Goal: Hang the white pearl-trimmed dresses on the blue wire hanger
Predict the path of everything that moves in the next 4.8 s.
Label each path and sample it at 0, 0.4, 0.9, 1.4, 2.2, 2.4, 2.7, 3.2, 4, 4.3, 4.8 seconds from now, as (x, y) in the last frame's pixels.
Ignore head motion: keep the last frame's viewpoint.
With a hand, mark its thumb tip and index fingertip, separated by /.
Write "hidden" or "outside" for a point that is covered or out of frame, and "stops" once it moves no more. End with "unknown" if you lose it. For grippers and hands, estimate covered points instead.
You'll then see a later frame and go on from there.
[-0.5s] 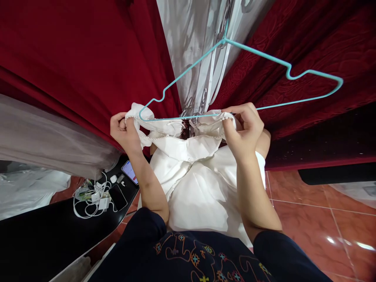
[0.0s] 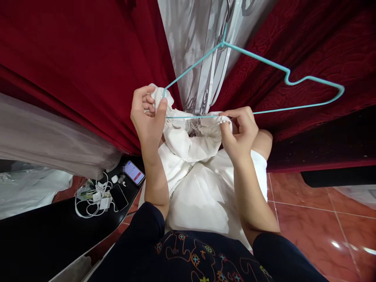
blue wire hanger: (226, 78) (227, 78) (218, 80) (217, 80) (215, 81) (214, 80) (213, 79) (216, 81) stops
left hand: (170, 95)/(158, 92) (191, 117)/(194, 117) (168, 109)/(174, 120) (167, 109)/(173, 120) (168, 110)/(174, 120) (167, 111)/(174, 119) (167, 109)/(175, 119) (174, 113)/(181, 117) (149, 111)/(150, 100) (132, 103)/(138, 105) (127, 114)/(131, 113)
right hand: (224, 120)/(219, 119) (221, 121)/(219, 120) (279, 125)/(289, 124) (314, 102)/(327, 104) (268, 91)/(281, 95) (260, 110)/(274, 104) (264, 128)/(281, 121) (209, 124)/(208, 117) (209, 119)/(213, 119) (208, 118)/(213, 119) (205, 118)/(209, 120)

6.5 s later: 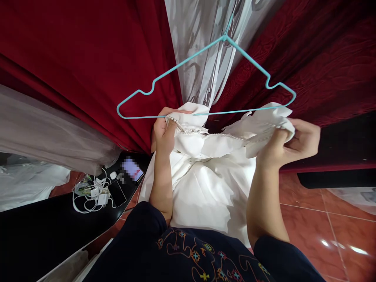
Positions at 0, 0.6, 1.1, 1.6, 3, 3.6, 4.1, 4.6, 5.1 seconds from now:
blue wire hanger: (216, 76) (223, 77) (226, 77) (224, 77) (220, 77) (219, 78) (221, 77) stops
left hand: (176, 114)/(180, 118) (176, 120)/(174, 116) (127, 108)/(124, 109) (169, 97)/(171, 101) (170, 105)/(176, 121) (170, 106)/(176, 121) (170, 109)/(185, 113) (169, 106)/(151, 86) (123, 105)/(125, 96)
right hand: (282, 124)/(278, 122) (220, 120)/(218, 119) stops

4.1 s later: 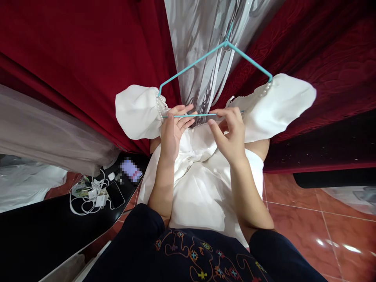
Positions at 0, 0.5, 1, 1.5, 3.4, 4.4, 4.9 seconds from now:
blue wire hanger: (221, 79) (222, 79) (222, 78) (226, 77) (225, 77) (236, 76) (234, 77)
left hand: (171, 109)/(185, 113) (170, 106)/(153, 87) (123, 105)/(126, 96) (138, 122)/(137, 118) (169, 112)/(171, 112) (157, 122)/(152, 121) (143, 92)/(140, 91)
right hand: (209, 121)/(209, 114) (213, 120)/(209, 115) (217, 117)/(211, 114) (217, 115)/(212, 113) (299, 97)/(297, 100) (233, 118)/(224, 115) (230, 120)/(221, 114)

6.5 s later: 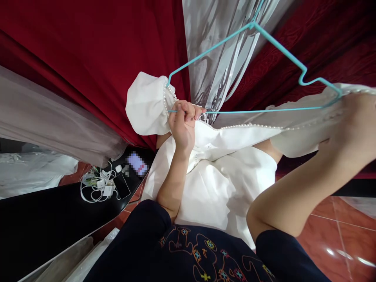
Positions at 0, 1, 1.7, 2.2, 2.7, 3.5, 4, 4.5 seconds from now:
left hand: (176, 97)/(185, 113) (184, 100)/(188, 111) (188, 118)/(195, 109) unknown
right hand: (342, 95)/(354, 95) (220, 115)/(221, 117) (228, 114)/(226, 117) (231, 114)/(230, 120) (229, 114)/(230, 118) (264, 108)/(350, 65) (339, 75)/(329, 67) (308, 125)/(301, 114)

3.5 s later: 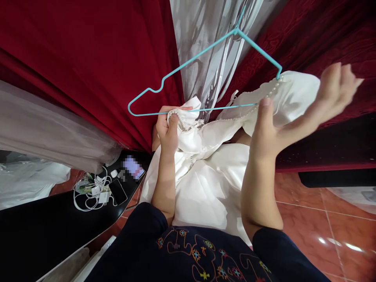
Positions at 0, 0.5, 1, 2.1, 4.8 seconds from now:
blue wire hanger: (228, 70) (227, 72) (232, 71) (237, 71) (228, 71)
left hand: (175, 111)/(178, 113) (171, 111)/(174, 113) (178, 111)/(178, 113) (131, 98)/(132, 95) (172, 101)/(179, 112)
right hand: (253, 108)/(325, 68) (317, 77)/(308, 70) (293, 123)/(287, 113) (235, 114)/(228, 111) (247, 104)/(252, 94)

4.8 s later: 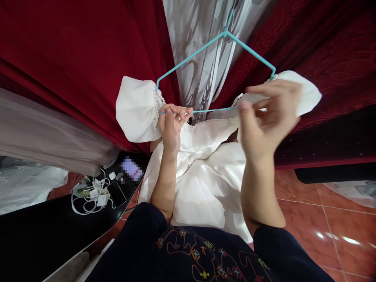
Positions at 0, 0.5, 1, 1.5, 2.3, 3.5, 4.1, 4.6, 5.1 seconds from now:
blue wire hanger: (220, 72) (219, 73) (224, 73) (220, 74) (220, 71) (221, 73) (229, 72) (234, 71) (228, 72)
left hand: (167, 103)/(175, 113) (177, 113)/(180, 111) (149, 96)/(152, 90) (148, 116)/(146, 113) (181, 122)/(184, 119) (178, 117)/(168, 118) (178, 117)/(174, 111) (128, 110)/(125, 108) (134, 89)/(132, 83)
right hand: (240, 104)/(244, 94) (209, 122)/(207, 110) (217, 118)/(215, 109) (218, 114)/(210, 115) (224, 109)/(220, 103) (256, 118)/(256, 119) (231, 109)/(225, 110) (236, 109)/(231, 109) (229, 111)/(225, 110)

